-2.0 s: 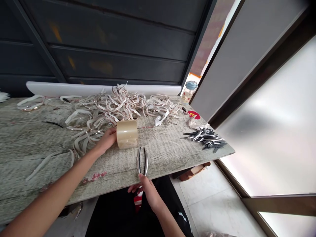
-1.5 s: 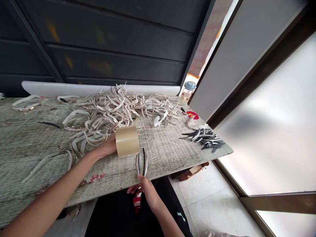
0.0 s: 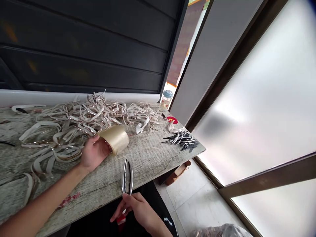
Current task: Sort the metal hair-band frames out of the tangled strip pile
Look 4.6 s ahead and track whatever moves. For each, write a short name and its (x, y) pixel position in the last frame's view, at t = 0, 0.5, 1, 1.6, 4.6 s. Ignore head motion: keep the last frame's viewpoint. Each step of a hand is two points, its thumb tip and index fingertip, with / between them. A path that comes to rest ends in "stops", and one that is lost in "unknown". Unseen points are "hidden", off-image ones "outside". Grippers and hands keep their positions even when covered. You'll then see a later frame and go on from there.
roll of clear packing tape: (115, 139) (118, 142) (119, 146) (121, 148) (119, 146)
black and silver strip pair: (127, 178) (181, 139) (178, 137) hidden hidden
left hand: (102, 135)/(108, 135) (120, 147)/(124, 139) (126, 159)/(128, 155) (127, 167)/(132, 153) (126, 158)/(131, 156)
right hand: (125, 187)/(115, 217) (176, 139)/(175, 149) (178, 134)/(180, 143) (137, 124)/(133, 125) (142, 168)/(143, 171)

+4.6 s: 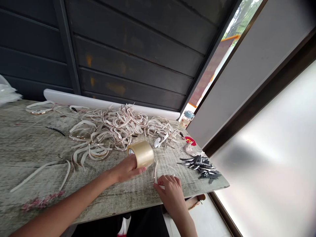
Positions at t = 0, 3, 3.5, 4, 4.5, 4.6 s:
roll of clear packing tape: (141, 155) (146, 190) (132, 177) (131, 156) (133, 159) (133, 159)
white metallic strip pair: (157, 174) hidden (147, 196) (149, 193) (186, 152) (186, 151)
left hand: (147, 168)/(149, 167) (141, 216)/(144, 208) (140, 202)/(153, 184) (131, 153)/(140, 153) (137, 156)/(144, 157) (138, 156)/(144, 158)
right hand: (157, 183)/(158, 187) (144, 210)/(137, 225) (147, 208)/(141, 221) (154, 210)/(148, 221) (190, 155)/(187, 158) (191, 156)/(188, 155)

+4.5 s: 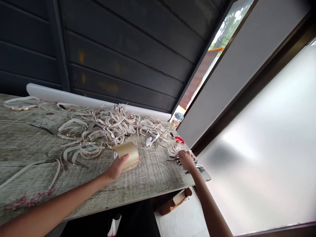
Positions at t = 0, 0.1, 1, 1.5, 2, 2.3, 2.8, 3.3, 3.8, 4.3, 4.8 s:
roll of clear packing tape: (126, 156) (126, 156) (127, 157) (131, 162) (132, 164) (130, 160) (122, 152) (124, 153) stops
white metallic strip pair: hidden hidden hidden hidden (132, 126) (152, 126) (142, 146) (140, 141) (141, 140) (146, 137) (150, 136)
left hand: (130, 153)/(136, 155) (131, 153)/(137, 155) (131, 155)/(136, 156) (136, 174)/(141, 169) (133, 180)/(142, 172) (135, 167)/(141, 164) (125, 149)/(132, 150) (128, 150)/(134, 153) stops
right hand: (179, 153)/(176, 156) (179, 154)/(177, 153) (175, 152)/(172, 148) (146, 145)/(143, 144) (128, 128)/(128, 130) (151, 126)/(145, 124) (144, 150)/(144, 146) (139, 146)/(139, 144) (138, 147)/(140, 150) (142, 142)/(142, 144) (143, 141)/(143, 145)

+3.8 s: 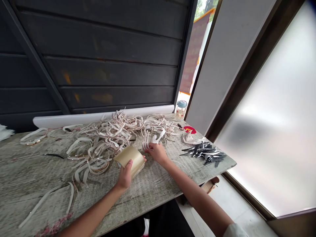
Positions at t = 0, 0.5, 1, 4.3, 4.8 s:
roll of clear packing tape: (130, 161) (130, 162) (131, 161) hidden (126, 172)
white metallic strip pair: (147, 142) (151, 138) (154, 136) (155, 181) (152, 191)
right hand: (146, 150)/(149, 152) (149, 144)/(148, 146) (148, 143)/(150, 147) (158, 208)/(156, 224) (157, 208)/(151, 222)

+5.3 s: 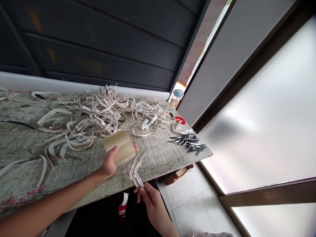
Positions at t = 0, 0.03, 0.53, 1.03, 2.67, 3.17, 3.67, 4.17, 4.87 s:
roll of clear packing tape: (119, 147) (115, 146) (113, 143) (113, 143) hidden hidden hidden (109, 137) (109, 138)
white metallic strip pair: (136, 172) (137, 172) (171, 130) (174, 127) (177, 128) stops
white metallic strip pair: hidden hidden hidden hidden (119, 114) (140, 101) (135, 154) (138, 150) (143, 146)
left hand: (120, 145)/(132, 146) (116, 141)/(129, 141) (116, 138)/(126, 138) (117, 138)/(127, 139) unknown
right hand: (142, 185)/(136, 196) (144, 185)/(138, 195) (178, 134)/(174, 134) (169, 133)/(167, 132) (119, 115)/(117, 114) (140, 103)/(136, 107) (131, 162)/(134, 151) (137, 157)/(142, 157) (147, 148)/(145, 150)

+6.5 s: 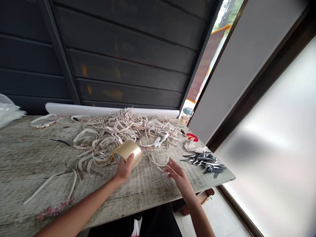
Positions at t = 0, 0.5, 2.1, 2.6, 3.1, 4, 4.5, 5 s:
roll of clear packing tape: (128, 154) (128, 154) (141, 164) (142, 163) (146, 173) (128, 167) (137, 166) (148, 173)
white metallic strip pair: (159, 162) (158, 161) (148, 199) (148, 196) (147, 202) (147, 189) (146, 191) (147, 201)
left hand: (134, 152)/(136, 149) (133, 152)/(134, 149) (144, 172)/(152, 168) (142, 167)/(152, 171) (148, 183)/(153, 185) (137, 179)/(146, 166) (139, 166)/(148, 166) (152, 188)/(155, 191)
right hand: (167, 165)/(166, 159) (162, 168)/(162, 167) (149, 216)/(145, 233) (151, 211)/(145, 223) (154, 210)/(148, 227) (155, 204)/(147, 217) (154, 206)/(147, 219) (152, 207)/(146, 218)

